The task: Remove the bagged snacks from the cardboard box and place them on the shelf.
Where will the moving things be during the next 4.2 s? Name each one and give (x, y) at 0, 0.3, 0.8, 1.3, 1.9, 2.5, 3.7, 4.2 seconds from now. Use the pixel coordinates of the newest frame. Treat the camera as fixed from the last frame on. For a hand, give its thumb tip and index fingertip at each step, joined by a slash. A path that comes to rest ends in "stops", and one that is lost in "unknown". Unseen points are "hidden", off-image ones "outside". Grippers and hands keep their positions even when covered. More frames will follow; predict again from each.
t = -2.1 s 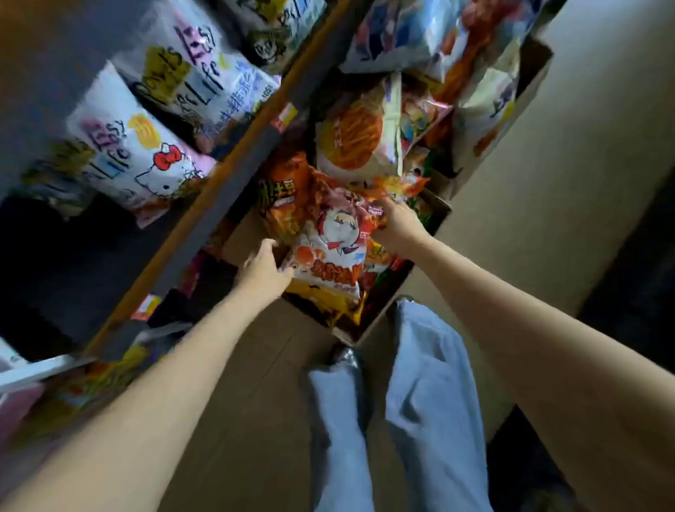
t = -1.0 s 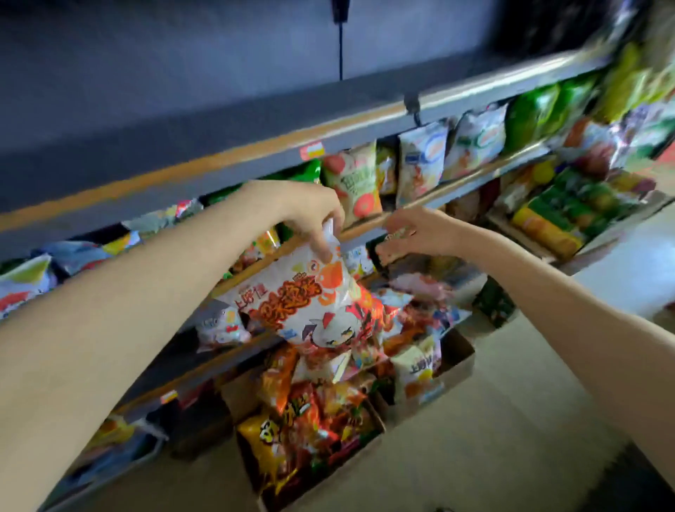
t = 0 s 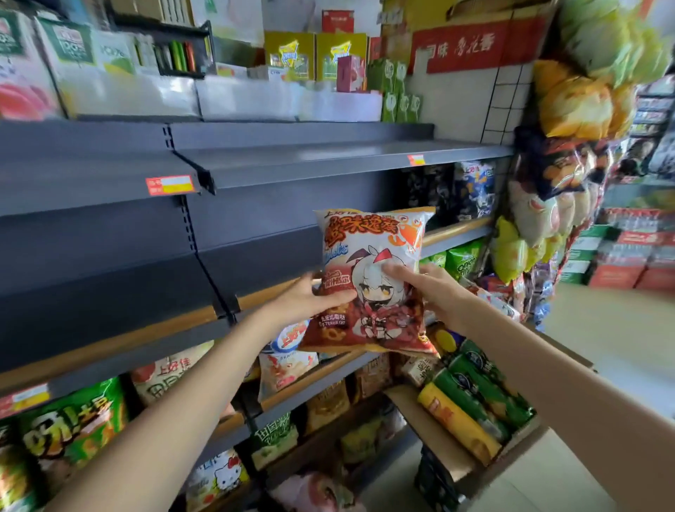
red and white anime snack bag: (371, 280) (378, 242) (397, 202) (394, 192) stops
pink corn stick bag: (314, 494) (314, 494) (314, 494) (314, 494) (314, 494) (317, 490) (376, 300) (370, 226)
left hand: (360, 292)/(330, 276) (383, 230)/(354, 236) (403, 202)/(372, 197) (388, 207)/(377, 191) (367, 274)/(368, 263) outside (396, 288)/(373, 306) (374, 231)/(357, 216)
right hand: (376, 266)/(386, 277) (393, 211)/(396, 243) (408, 184)/(408, 194) (406, 211)/(397, 203) (383, 258)/(374, 259) outside/(309, 496) (356, 285)/(357, 283) (393, 229)/(389, 197)

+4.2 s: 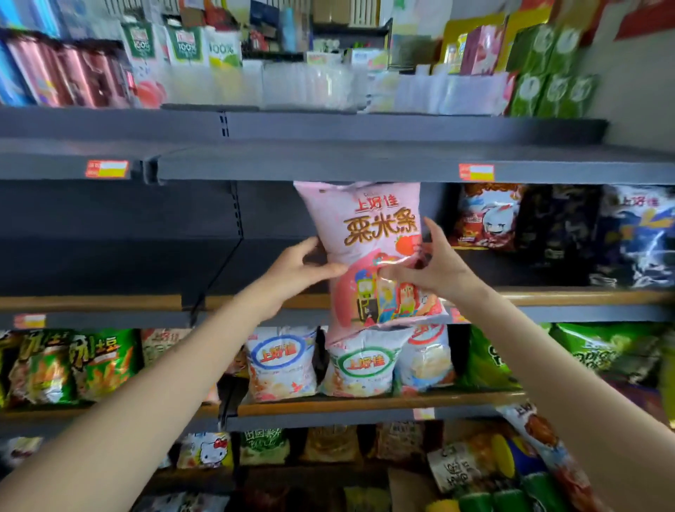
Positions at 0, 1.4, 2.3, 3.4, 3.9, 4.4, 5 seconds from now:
pink corn stick bag: (374, 257) (444, 213) (429, 207) stops
light blue corn stick bag: outside outside outside outside (275, 339) (371, 269) (384, 231)
left hand: (349, 266)/(342, 240) (435, 238)/(407, 203) (377, 322)/(386, 304) outside unknown
right hand: (379, 271)/(411, 223) (436, 229)/(468, 209) (453, 306)/(438, 302) outside (279, 249)/(324, 270) (442, 187)/(421, 237) (397, 238)/(416, 225)

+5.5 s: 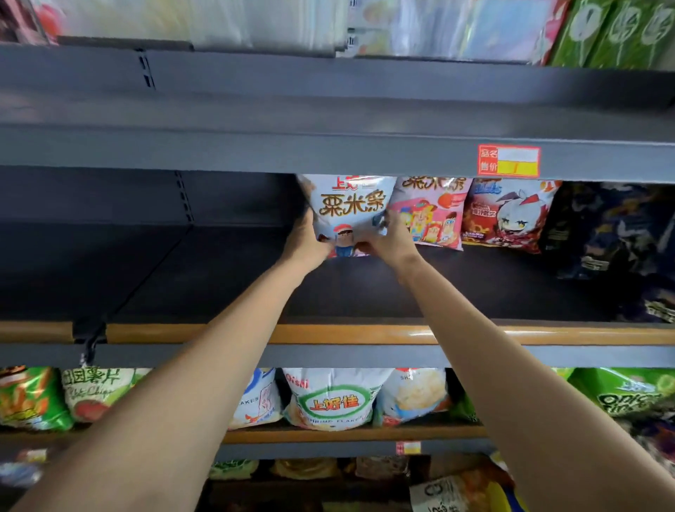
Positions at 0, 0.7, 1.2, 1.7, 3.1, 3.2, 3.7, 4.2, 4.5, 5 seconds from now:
light blue corn stick bag: (348, 211) (338, 200) stops
light blue corn stick bag: outside outside outside outside outside outside (271, 269) (344, 233) (342, 238) (342, 238)
left hand: (337, 237)/(318, 199) (265, 252)/(264, 220) outside outside outside outside (227, 273)/(226, 255) (328, 257)/(304, 212) (290, 249)/(280, 217) (75, 438)/(80, 420)
right hand: (351, 231)/(371, 216) (343, 243)/(335, 234) outside outside outside outside/(43, 365) (293, 261)/(331, 223) (367, 256)/(389, 216) (384, 252)/(386, 227) (157, 403)/(155, 388)

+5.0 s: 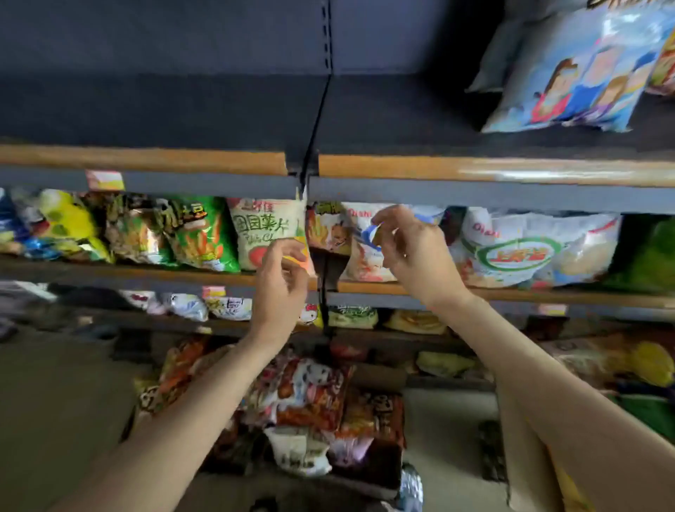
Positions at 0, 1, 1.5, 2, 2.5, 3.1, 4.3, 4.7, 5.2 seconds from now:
light blue corn stick bag: (580, 69) (580, 69) (580, 69) (580, 69) (580, 69) (580, 69) (580, 69) (580, 69) (660, 11)
red and white anime snack bag: (298, 391) (301, 384) (305, 380) (301, 311) outside (376, 92) (436, 31) (438, 19) (451, 32)
left hand: (299, 263)/(304, 248) (265, 387)/(266, 373) (271, 384)/(271, 372) (223, 320)/(248, 313) outside/(297, 90) (354, 23)/(353, 71) (398, 87)/(378, 43) (417, 85)/(390, 36) (548, 91)/(526, 5)
right hand: (385, 233)/(376, 221) (313, 442)/(317, 430) (320, 410)/(323, 410) (288, 229)/(312, 248) unknown

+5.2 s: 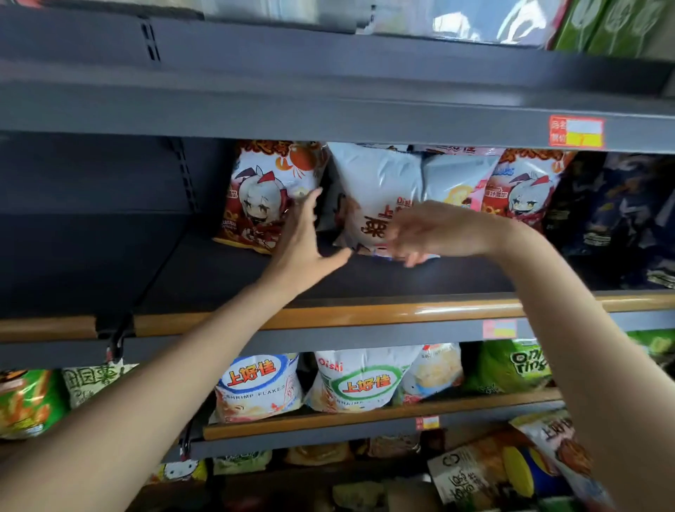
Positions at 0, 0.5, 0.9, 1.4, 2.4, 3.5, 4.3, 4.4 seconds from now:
light blue corn stick bag: (406, 198) (388, 206) (375, 206) stops
red and white anime snack bag: (269, 195) (269, 195) (269, 195) (263, 205) (501, 274) (556, 214) stops
left hand: (348, 248)/(318, 188) (377, 222)/(340, 173) (268, 222)/(245, 198) (194, 233)/(172, 204) (468, 220)/(429, 240) (514, 230)/(511, 208) outside outside
right hand: (390, 248)/(392, 253) (400, 221)/(429, 191) (372, 230)/(385, 204) (245, 240)/(297, 209) (566, 334)/(524, 275) (598, 237)/(594, 220) outside outside

